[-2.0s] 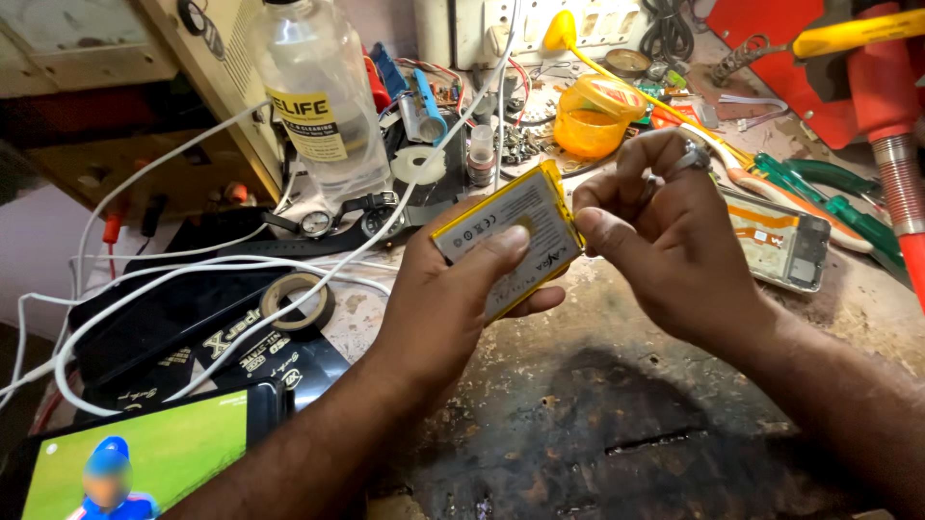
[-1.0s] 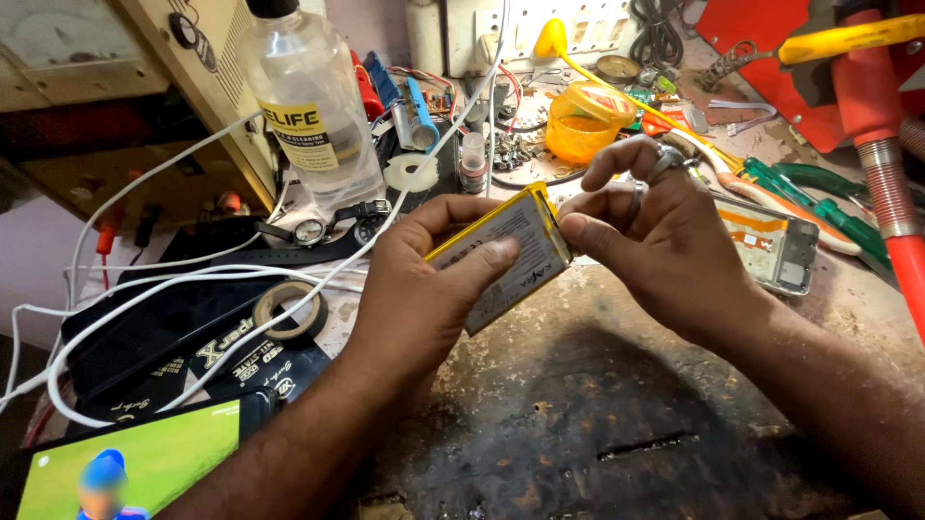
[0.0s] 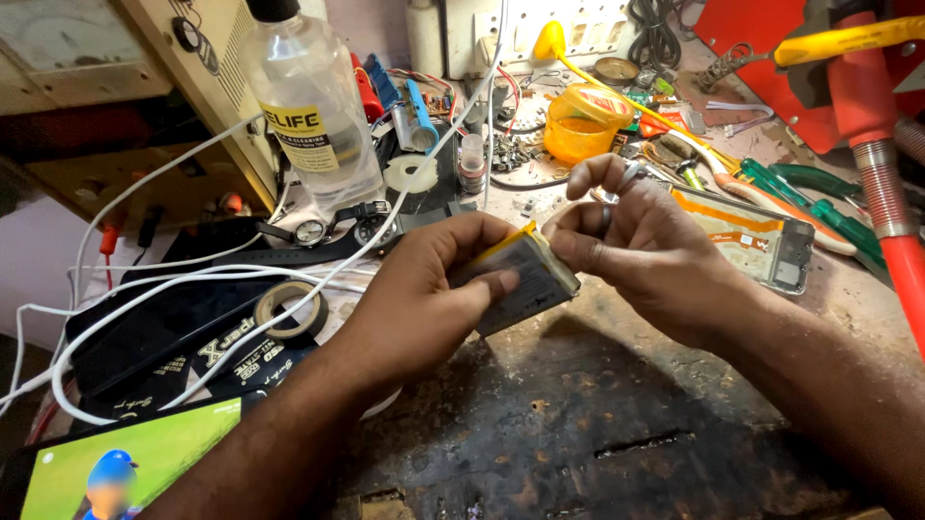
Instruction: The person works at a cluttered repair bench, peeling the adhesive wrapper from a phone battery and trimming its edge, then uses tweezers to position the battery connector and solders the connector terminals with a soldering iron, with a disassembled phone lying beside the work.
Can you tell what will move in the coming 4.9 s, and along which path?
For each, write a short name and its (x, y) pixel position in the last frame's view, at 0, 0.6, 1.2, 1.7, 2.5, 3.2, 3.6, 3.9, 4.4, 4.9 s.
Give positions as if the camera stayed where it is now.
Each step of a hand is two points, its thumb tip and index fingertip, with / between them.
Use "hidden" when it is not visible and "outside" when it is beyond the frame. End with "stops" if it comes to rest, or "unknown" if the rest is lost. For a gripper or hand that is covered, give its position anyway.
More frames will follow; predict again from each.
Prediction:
phone battery with yellow edges: (516, 279) (520, 294) (517, 295) (517, 295) (510, 290) (401, 181) (435, 189) (436, 187) (402, 155) (432, 165)
thin pale adhesive strip: hidden hidden hidden hidden hidden (541, 241) (526, 256) (539, 257) hidden hidden
left hand: (510, 282)/(525, 260) (527, 286)/(536, 266) (521, 278)/(529, 253) (523, 279)/(526, 249) (514, 248)/(520, 238) (381, 145)/(393, 132) (418, 153)/(425, 136) (417, 154)/(421, 139) (375, 118)/(377, 100) (407, 132)/(411, 114)
right hand: (561, 242)/(570, 197) (563, 253)/(560, 206) (550, 255)/(543, 241) (549, 251)/(561, 242) (566, 250)/(568, 256) (576, 221)/(561, 236) (552, 255)/(549, 249) (561, 249)/(557, 241) (479, 273)/(494, 253) (436, 300)/(451, 267)

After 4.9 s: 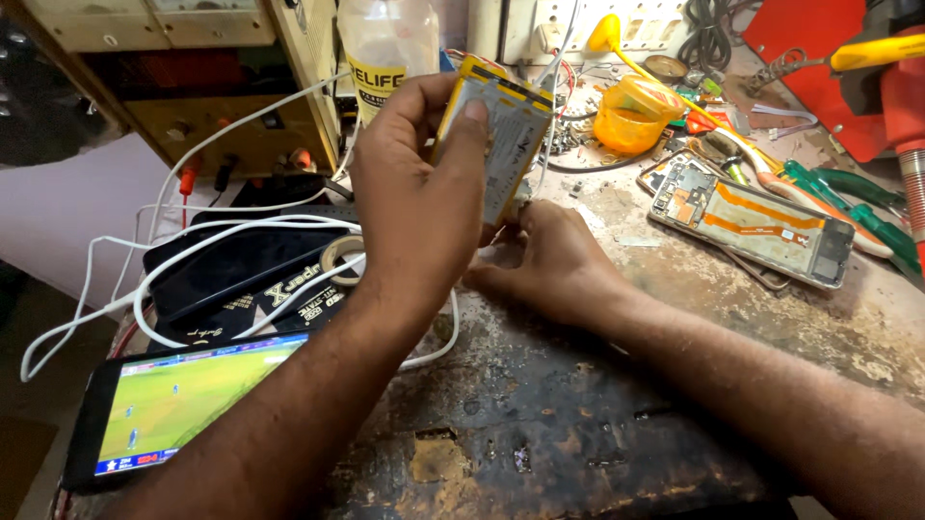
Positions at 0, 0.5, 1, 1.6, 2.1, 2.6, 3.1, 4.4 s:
phone battery with yellow edges: (491, 137) (548, 172) (576, 229) (575, 267) (590, 278) (574, 220) (564, 203) (555, 192)
small yellow tape piece: hidden hidden hidden hidden hidden (626, 234) (622, 228) (687, 168)
left hand: (473, 103)/(476, 87) (538, 146)/(534, 126) (561, 202)/(561, 192) (581, 244)/(574, 207) (604, 278)/(599, 240) (594, 268)/(601, 250) (604, 263)/(600, 249) (580, 252)/(584, 232)
right hand: (472, 273)/(486, 245) (481, 249)/(483, 208) (647, 171)/(616, 163) (618, 241)/(609, 219) (629, 241)/(642, 217) (642, 262)/(670, 214) (634, 276)/(635, 245) (718, 162)/(706, 168)

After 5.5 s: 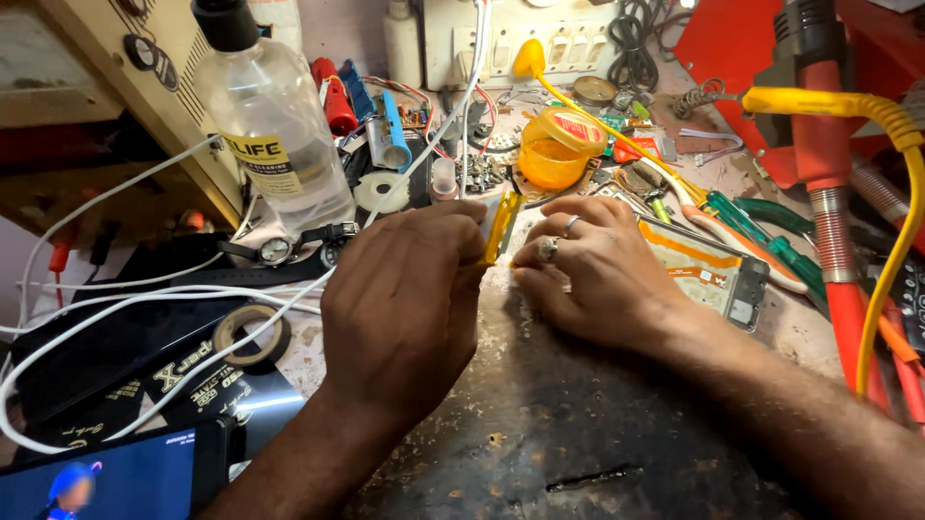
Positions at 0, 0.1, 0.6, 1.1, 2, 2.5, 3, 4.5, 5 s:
phone battery with yellow edges: (474, 231) (476, 234) (499, 260) (517, 291) (530, 298) (526, 293) (517, 284) (464, 230) (470, 236)
long yellow tape strip: hidden hidden (563, 262) (554, 281) (561, 285) (550, 279) (542, 285) (533, 253) (527, 264)
left hand: (483, 249)/(471, 237) (484, 252)/(476, 241) (528, 322)/(534, 307) (515, 336)/(529, 267) (534, 351)/(543, 256) (538, 340)/(530, 234) (527, 340)/(518, 237) (493, 272)/(452, 179) (496, 283)/(457, 184)
right hand: (527, 274)/(525, 263) (540, 259)/(528, 240) (589, 232)/(566, 194) (588, 235)/(557, 224) (576, 269)/(583, 262) (574, 274)/(590, 244) (572, 286)/(580, 269) (538, 233)/(546, 206) (516, 263)/(523, 225)

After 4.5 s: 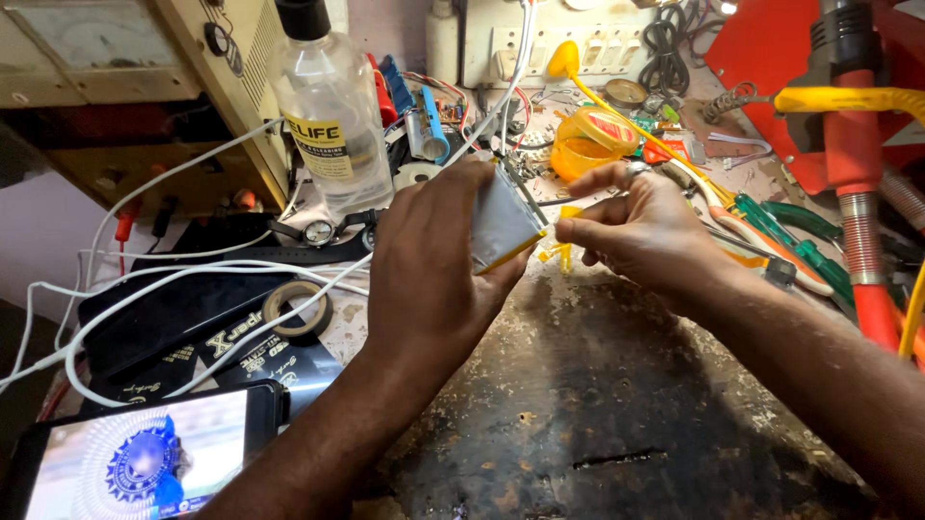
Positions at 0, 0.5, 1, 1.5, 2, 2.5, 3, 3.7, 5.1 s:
phone battery with yellow edges: (497, 220) (502, 226) (506, 231) (513, 240) (540, 279) (530, 287) (536, 310) (534, 316) (550, 312)
long yellow tape strip: (565, 243) (558, 254) (551, 264) (556, 241) stops
left hand: (521, 262)/(490, 169) (523, 273)/(494, 175) (525, 277)/(499, 180) (536, 285)/(514, 186) (556, 339)/(555, 227) (552, 301)/(544, 276) (555, 284)/(553, 287) (556, 301)/(547, 295) (571, 278)/(574, 285)
right hand: (562, 230)/(570, 204) (538, 258)/(547, 221) (552, 254)/(555, 235) (606, 220)/(581, 210) (598, 262)/(584, 231) (602, 267)/(585, 240) (597, 291)/(586, 291) (599, 291)/(592, 301) (603, 285)/(592, 276)

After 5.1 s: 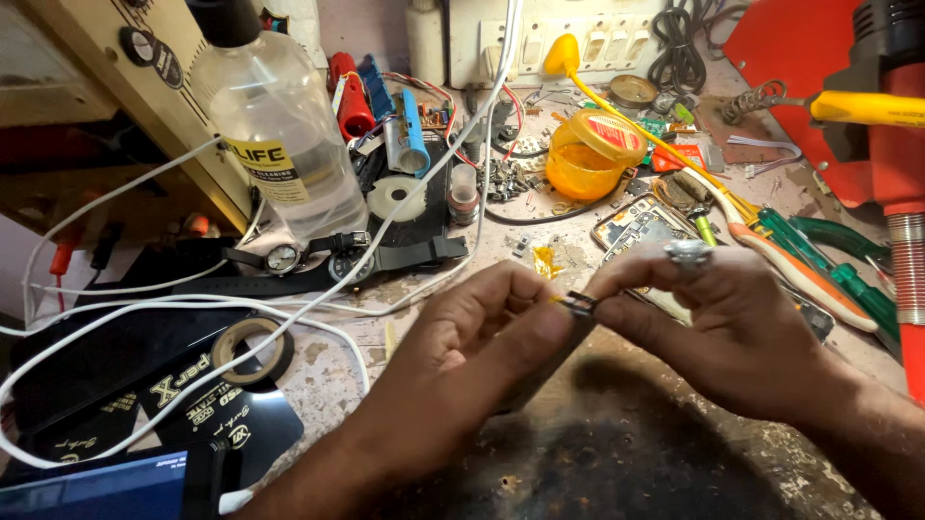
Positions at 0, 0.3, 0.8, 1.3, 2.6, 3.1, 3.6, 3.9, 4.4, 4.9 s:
phone battery with yellow edges: (545, 347) (556, 353) (520, 349) (524, 358) (515, 363) stops
left hand: (566, 316)/(571, 317) (605, 387)/(541, 283) (542, 319)/(554, 325) (550, 335)/(537, 340) (538, 327)/(538, 335) (540, 331)/(534, 334) (545, 329)/(533, 334) (540, 332)/(532, 329) (526, 317)/(538, 333) (529, 322)/(535, 318)
right hand: (606, 313)/(594, 302) (611, 290)/(598, 265) (590, 305)/(589, 283) (575, 331)/(594, 313) (570, 339)/(623, 301) (567, 336)/(598, 310) (574, 332)/(613, 287) (577, 322)/(609, 280) (581, 309)/(598, 267) (585, 302)/(602, 261)

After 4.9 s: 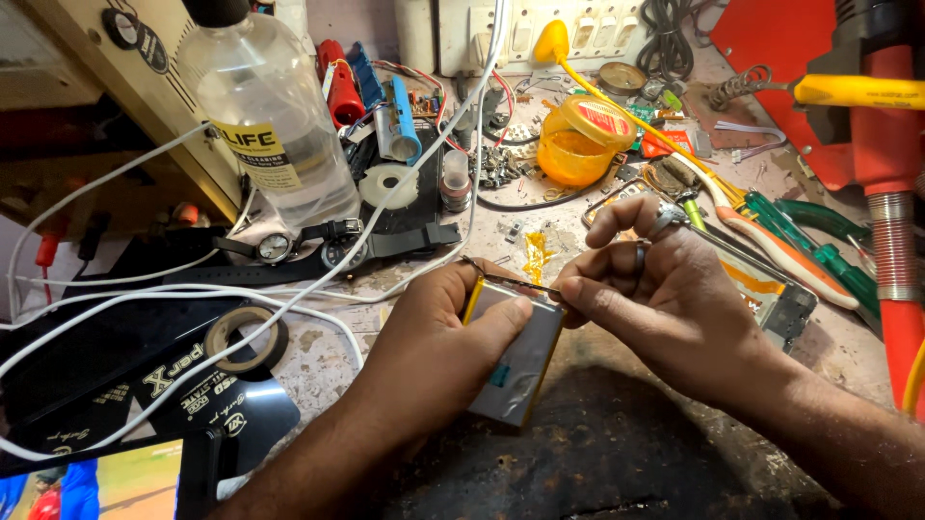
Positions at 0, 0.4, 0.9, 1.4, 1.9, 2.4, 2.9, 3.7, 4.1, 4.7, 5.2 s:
left hand: (523, 308)/(528, 304) (546, 318)/(539, 304) (518, 285)/(528, 292) (516, 291)/(528, 291) (517, 294)/(522, 297) (520, 296)/(527, 306) (519, 295)/(523, 307) (511, 300)/(510, 298) (508, 298)/(505, 298) (511, 278)/(496, 298) (512, 279)/(492, 304)
right hand: (577, 287)/(593, 247) (572, 305)/(574, 282) (576, 302)/(581, 279) (572, 316)/(570, 289) (565, 316)/(555, 289) (576, 310)/(549, 292) (569, 315)/(552, 295) (554, 320)/(551, 294) (557, 319)/(548, 297) (570, 314)/(539, 286) (573, 313)/(570, 273)

